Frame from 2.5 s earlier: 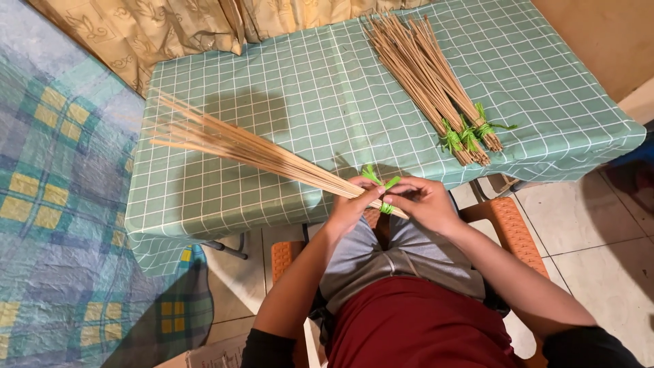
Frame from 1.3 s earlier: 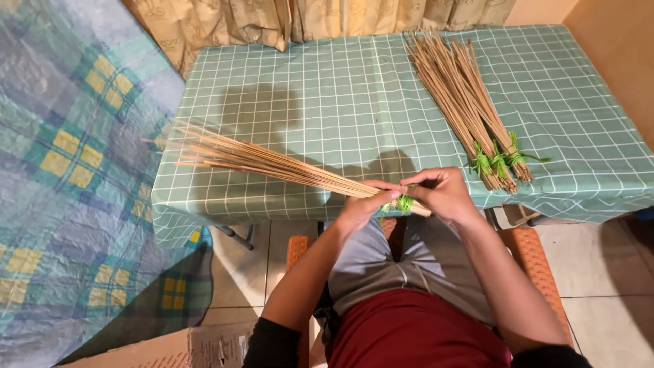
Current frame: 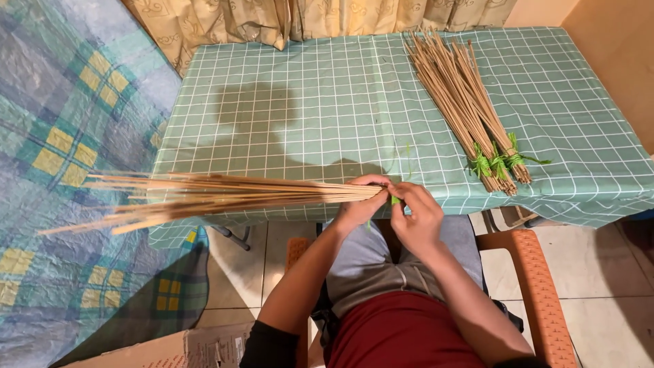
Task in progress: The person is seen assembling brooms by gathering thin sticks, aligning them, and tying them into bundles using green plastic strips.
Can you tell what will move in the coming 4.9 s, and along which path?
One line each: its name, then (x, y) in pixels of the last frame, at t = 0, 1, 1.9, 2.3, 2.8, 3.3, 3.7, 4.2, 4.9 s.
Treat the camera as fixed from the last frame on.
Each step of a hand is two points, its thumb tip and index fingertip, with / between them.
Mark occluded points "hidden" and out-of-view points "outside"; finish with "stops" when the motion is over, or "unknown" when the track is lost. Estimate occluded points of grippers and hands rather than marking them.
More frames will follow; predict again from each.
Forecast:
bundle of thin sticks: (250, 196) (234, 223) (229, 214) (224, 204) (234, 195) (250, 237) (237, 184) (250, 188) (273, 173)
green plastic tie strip: (393, 196) (388, 194) (385, 186) (387, 185) (386, 185) (386, 184) (386, 184) (393, 184) (379, 183)
left hand: (392, 190)/(393, 182) (394, 185)/(399, 178) (388, 182)/(391, 178) (389, 185)/(395, 179) (393, 184)/(395, 177) (386, 184)/(386, 178) (384, 184)/(383, 178) (395, 186)/(394, 175) (376, 167)/(362, 150)

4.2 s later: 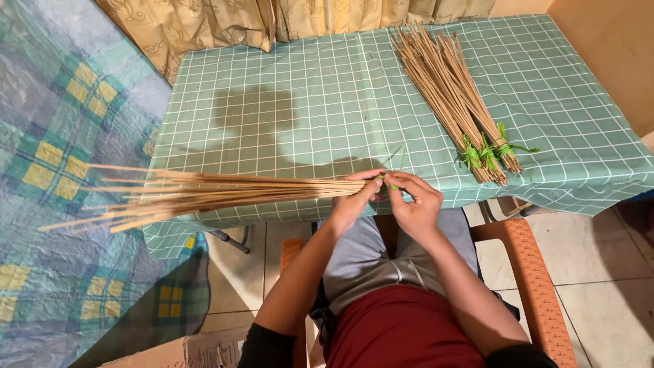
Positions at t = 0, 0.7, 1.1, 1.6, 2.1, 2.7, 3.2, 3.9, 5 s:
bundle of thin sticks: (240, 191) (262, 175) (261, 161) (257, 157) (245, 160) (259, 144) (289, 124) (423, 100) (430, 105)
green plastic tie strip: (382, 180) (369, 179) (365, 183) (360, 185) (370, 183) (362, 188) (401, 176) (452, 160) (463, 158)
left hand: (385, 181)/(384, 170) (365, 164)/(351, 148) (355, 160)/(341, 148) (351, 161)/(335, 150) (365, 167)/(359, 164) (353, 163)/(344, 161) (372, 175)/(366, 155) (361, 172)/(356, 158) (354, 172)/(352, 164)
right hand: (390, 180)/(386, 182) (381, 188)/(372, 191) (378, 192)/(368, 197) (373, 194)/(363, 199) (373, 200)/(365, 204) (375, 201)/(364, 209) (374, 196)/(365, 175) (449, 158)/(449, 137) (445, 156)/(455, 136)

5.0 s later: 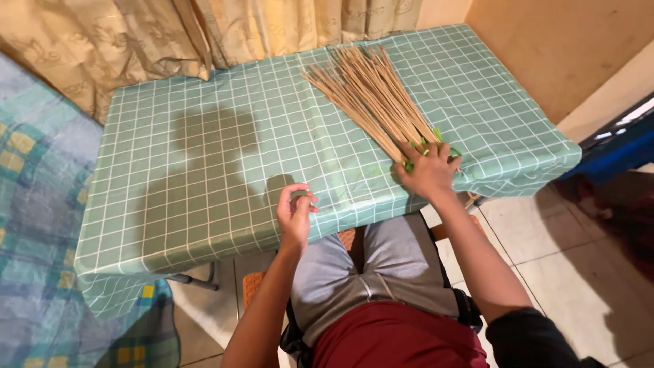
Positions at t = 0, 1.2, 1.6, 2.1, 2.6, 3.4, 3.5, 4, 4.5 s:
bundle of thin sticks: (411, 106) (433, 107) (468, 83) (318, 86) (239, 225) (233, 244) (230, 244) (232, 244) (228, 238)
green plastic tie strip: (441, 143) (468, 137) (498, 130) (423, 155) (335, 191) (336, 198) (336, 197) (343, 200) (345, 204)
left hand: (309, 196)/(306, 187) (305, 196)/(303, 189) (302, 196)/(302, 190) (323, 201)/(323, 191) (305, 186)/(313, 186) (330, 196)/(330, 191) (331, 196)/(330, 191) (336, 199)/(336, 195) (329, 195)/(330, 191)
right hand: (394, 166)/(401, 146) (459, 146)/(458, 153) (500, 133)/(493, 135) (429, 158)/(422, 148) (370, 194)/(364, 171) (351, 192)/(356, 188) (354, 192)/(356, 190) (363, 196)/(364, 195) (367, 195)/(361, 195)

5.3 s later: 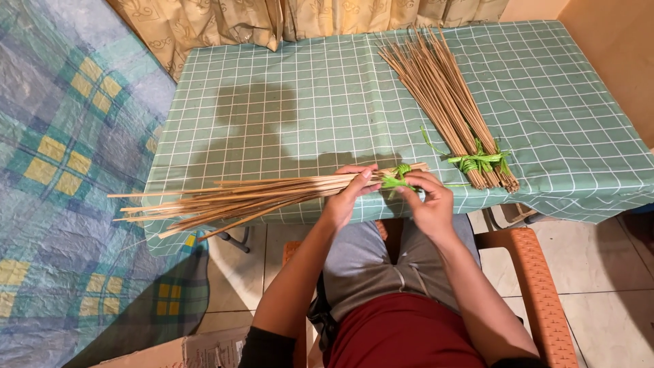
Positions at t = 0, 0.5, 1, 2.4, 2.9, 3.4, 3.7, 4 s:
bundle of thin sticks: (284, 190) (289, 181) (281, 189) (279, 186) (282, 185) (282, 157) (288, 133) (301, 125)
green plastic tie strip: (399, 177) (397, 176) (391, 166) (555, 121) (504, 113) (516, 95) stops
left hand: (371, 170)/(370, 168) (358, 165)/(356, 166) (347, 163)/(344, 163) (359, 174)/(356, 174) (359, 174)/(357, 175) (370, 179)/(368, 179) (362, 184)/(361, 184) (366, 187)/(366, 188)
right hand: (397, 189)/(402, 182) (408, 186)/(404, 183) (435, 177)/(420, 194) (559, 116)/(551, 119) (487, 136)/(526, 114) (379, 198)/(371, 166) (359, 212)/(363, 173) (363, 214)/(368, 176)

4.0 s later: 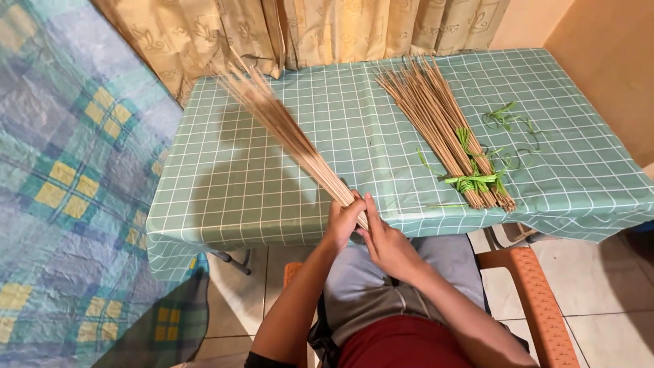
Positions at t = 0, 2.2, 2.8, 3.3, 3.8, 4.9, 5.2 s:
bundle of thin sticks: (301, 148) (387, 126) (332, 150) (337, 139) (318, 149) (319, 160) (319, 159)
left hand: (365, 208)/(365, 208) (428, 231)/(420, 235) (357, 165)/(357, 186) (374, 175)/(366, 200) (374, 172)/(365, 194) (354, 172)/(348, 199) (355, 173)/(345, 196)
right hand: (362, 234)/(367, 197) (394, 217)/(401, 196) (360, 248)/(375, 227) (362, 242)/(366, 234) (430, 213)/(412, 205) (368, 258)/(372, 242) (366, 257)/(366, 224)

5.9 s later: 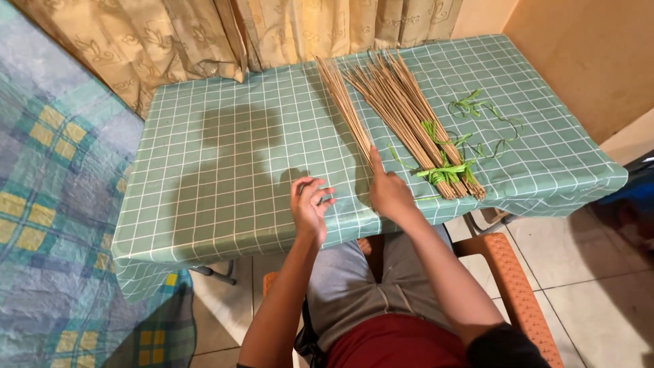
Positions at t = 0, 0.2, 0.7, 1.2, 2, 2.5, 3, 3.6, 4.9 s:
bundle of thin sticks: (401, 134) (401, 134) (401, 134) (401, 134) (401, 115) (310, 130) (300, 198) (307, 201) (303, 196)
bundle of thin sticks: (357, 131) (354, 136) (346, 140) (350, 147) stops
green plastic tie strip: (437, 176) (437, 176) (437, 176) (437, 176) (440, 173) (442, 171) (388, 152) (387, 144) (418, 163)
left hand: (315, 184)/(311, 181) (316, 184)/(311, 182) (315, 186)/(310, 184) (316, 190)/(312, 187) (327, 190)/(324, 188) (333, 181)/(330, 172) (322, 174)/(332, 175) (327, 178)/(335, 180) (316, 175)/(322, 182)
right hand: (373, 189)/(371, 152) (371, 192)/(364, 151) (356, 185)/(354, 160) (384, 165)/(389, 157) (415, 162)/(429, 163) (387, 162)/(390, 155) (398, 160)/(409, 152) (392, 160)/(390, 157) (406, 163)/(414, 159)

